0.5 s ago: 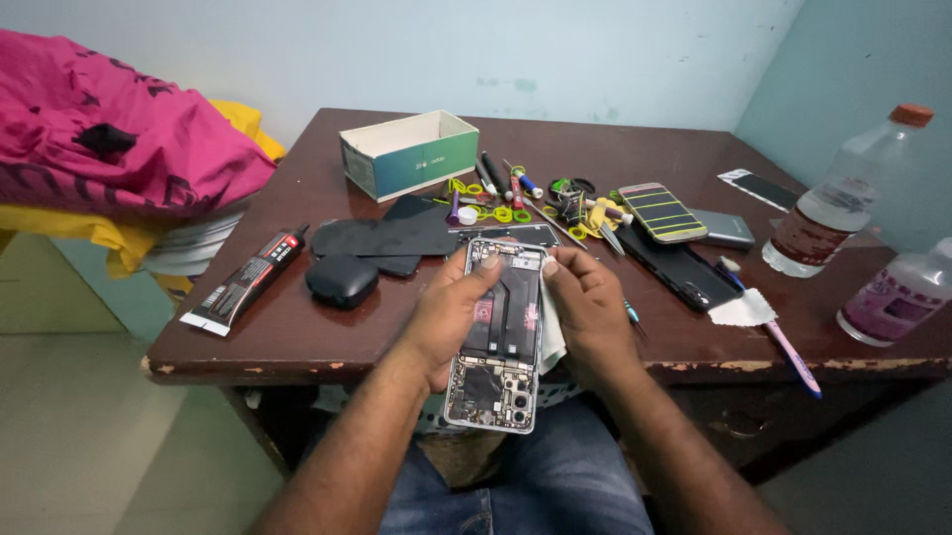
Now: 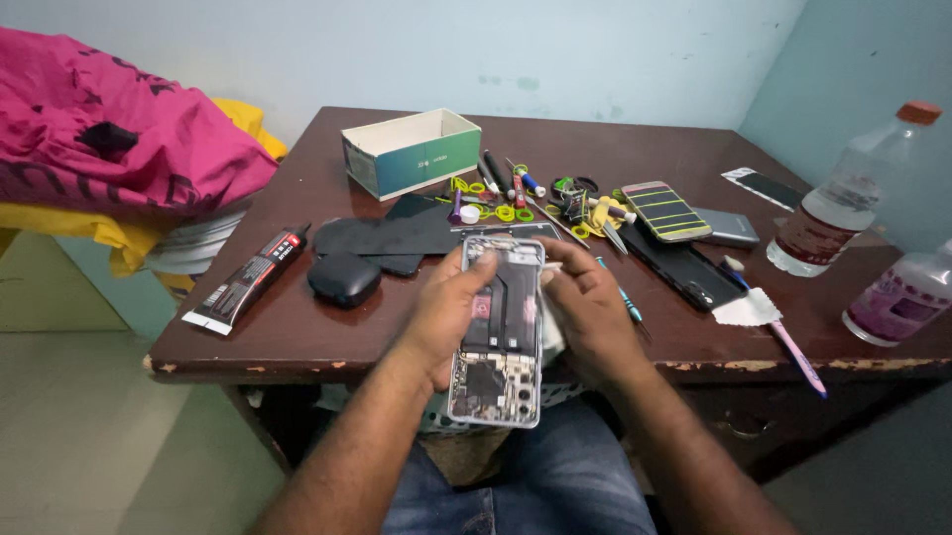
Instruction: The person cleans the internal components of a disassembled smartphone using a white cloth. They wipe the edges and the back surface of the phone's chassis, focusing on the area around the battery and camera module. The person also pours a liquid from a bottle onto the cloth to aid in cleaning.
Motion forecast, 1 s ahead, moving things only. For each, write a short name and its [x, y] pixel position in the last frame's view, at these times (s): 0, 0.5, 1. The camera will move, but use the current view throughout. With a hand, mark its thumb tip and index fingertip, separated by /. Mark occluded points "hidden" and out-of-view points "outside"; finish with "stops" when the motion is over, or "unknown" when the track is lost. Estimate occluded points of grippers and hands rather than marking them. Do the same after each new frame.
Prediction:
disassembled smartphone: [498, 331] [491, 319] [489, 314]
left hand: [492, 250]/[515, 248] [471, 242]/[495, 240] [460, 239]/[479, 237]
right hand: [543, 276]/[532, 244] [556, 278]/[551, 270] [534, 301]/[534, 289]

